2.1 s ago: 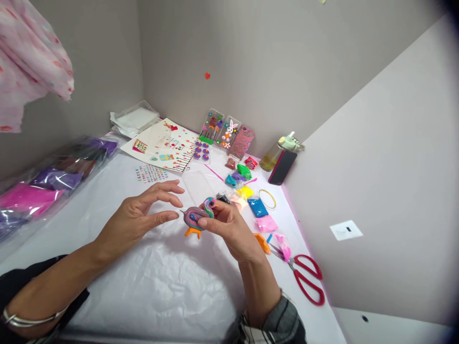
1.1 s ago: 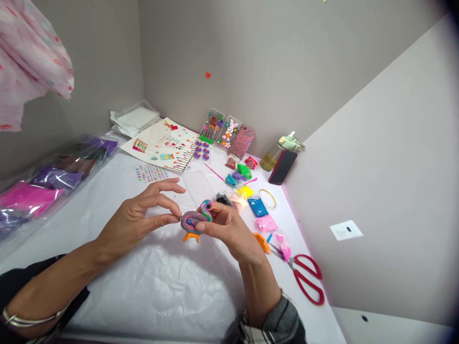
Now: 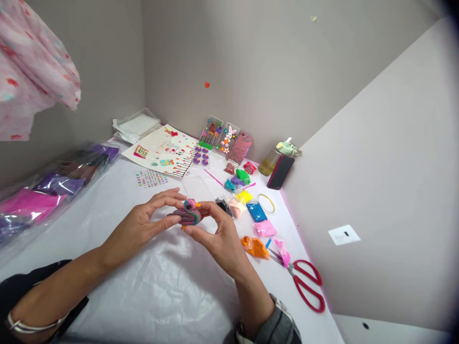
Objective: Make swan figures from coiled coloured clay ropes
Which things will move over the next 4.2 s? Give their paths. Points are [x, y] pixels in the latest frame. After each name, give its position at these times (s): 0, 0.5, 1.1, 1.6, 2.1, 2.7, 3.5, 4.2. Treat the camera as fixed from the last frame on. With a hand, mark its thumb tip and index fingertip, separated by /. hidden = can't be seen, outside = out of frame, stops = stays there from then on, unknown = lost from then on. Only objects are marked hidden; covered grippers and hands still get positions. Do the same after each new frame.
multicoloured coiled clay swan: [187, 215] [192, 208] [180, 219] [180, 221] [181, 219] [188, 207] [186, 207] [198, 224]
left hand: [183, 218]/[186, 208] [179, 215]/[183, 217] [181, 207]/[184, 200] [176, 201]/[182, 197] [175, 202]/[175, 198] [190, 212]/[188, 207] [182, 206]/[185, 199] [197, 224]/[199, 219]
right hand: [182, 227]/[188, 211] [189, 213]/[191, 213] [180, 224]/[181, 222] [181, 224]/[180, 223] [183, 221]/[183, 220] [186, 219]/[184, 210] [210, 208]/[205, 202] [207, 231]/[207, 206]

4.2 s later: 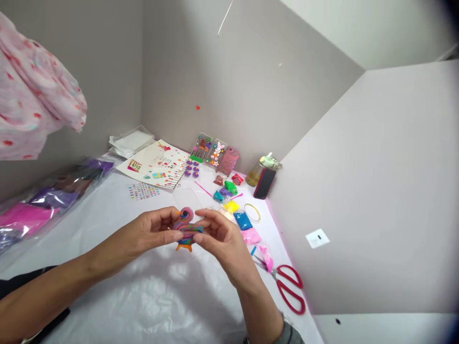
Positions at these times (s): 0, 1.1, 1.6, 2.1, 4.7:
multicoloured coiled clay swan: [187, 229] [422, 45] [387, 42] hidden hidden
right hand: [194, 234]/[196, 214] [445, 31]/[430, 41] [411, 4]/[394, 17] outside/[363, 11] unknown

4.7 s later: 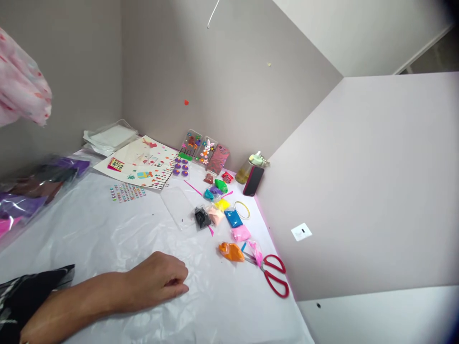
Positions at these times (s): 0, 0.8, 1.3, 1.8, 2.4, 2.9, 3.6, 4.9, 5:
small bag of black clay: [202, 218] [202, 218] [199, 216] [179, 223] [177, 227] [175, 225] [173, 231] [171, 227] [170, 225]
left hand: [183, 286]/[168, 288] [179, 287]/[169, 288] [188, 260]/[176, 265] [165, 210]/[168, 210] [168, 220]/[164, 221] [165, 211]/[162, 216] [169, 223]/[175, 222] [167, 210]/[164, 217] [163, 204]/[162, 212]

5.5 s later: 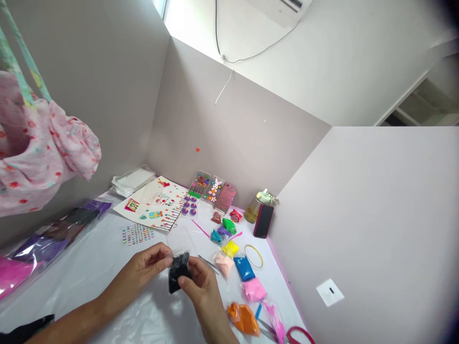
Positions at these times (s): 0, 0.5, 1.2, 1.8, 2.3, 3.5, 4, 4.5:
small bag of black clay: [179, 272] [171, 283] [171, 280] [169, 286] [167, 286] [169, 287] [169, 288] [171, 291]
left hand: [174, 256]/[171, 264] [184, 291]/[181, 284] [181, 278]/[179, 281] [177, 270]/[176, 275] [176, 268]/[171, 278] [176, 268]/[172, 277] [175, 271]/[168, 280] [176, 266]/[171, 275]
right hand: [178, 275]/[178, 261] [184, 269]/[183, 276] [186, 269]/[188, 278] [182, 271]/[180, 277] [183, 273]/[180, 282] [186, 272]/[182, 283] [183, 277]/[179, 284] [186, 272]/[177, 274]

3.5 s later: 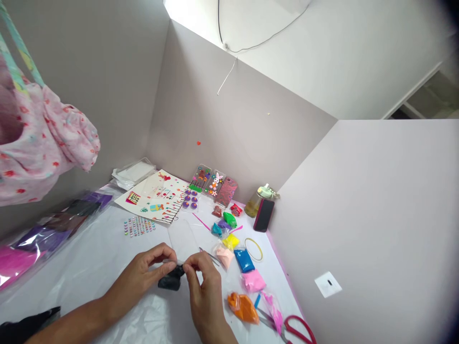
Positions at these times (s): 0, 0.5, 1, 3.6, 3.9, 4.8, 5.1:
small bag of black clay: [171, 277] [171, 278] [173, 280] [257, 245] stops
left hand: [178, 258]/[174, 267] [177, 262]/[170, 270] [177, 256]/[173, 266] [197, 206]/[197, 200] [189, 194]/[188, 193] [188, 223]/[191, 222] [188, 223]/[191, 222]
right hand: [187, 263]/[184, 273] [184, 268]/[181, 274] [188, 263]/[178, 265] [28, 266]/[27, 272] [208, 205]/[207, 207] [235, 212]/[238, 210] [234, 211]/[237, 209]

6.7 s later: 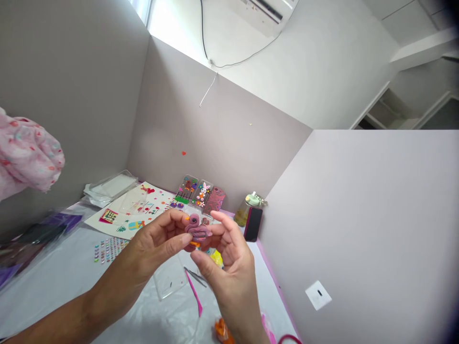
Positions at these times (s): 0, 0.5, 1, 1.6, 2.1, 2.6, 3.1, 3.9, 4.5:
pink coiled clay swan: [199, 232] [194, 230] [196, 231] [191, 223] [200, 233] [206, 230] stops
left hand: [192, 234]/[194, 227] [190, 230]/[190, 222] [191, 235]/[193, 225] [186, 229]/[187, 219] [196, 236]/[201, 232] [189, 238]/[195, 237] [188, 238]/[194, 238] stops
right hand: [192, 249]/[211, 215] [203, 249]/[200, 246] [205, 249]/[199, 247] [202, 247]/[211, 236] [200, 236]/[199, 230] [209, 229]/[207, 227] [204, 229]/[203, 228] stops

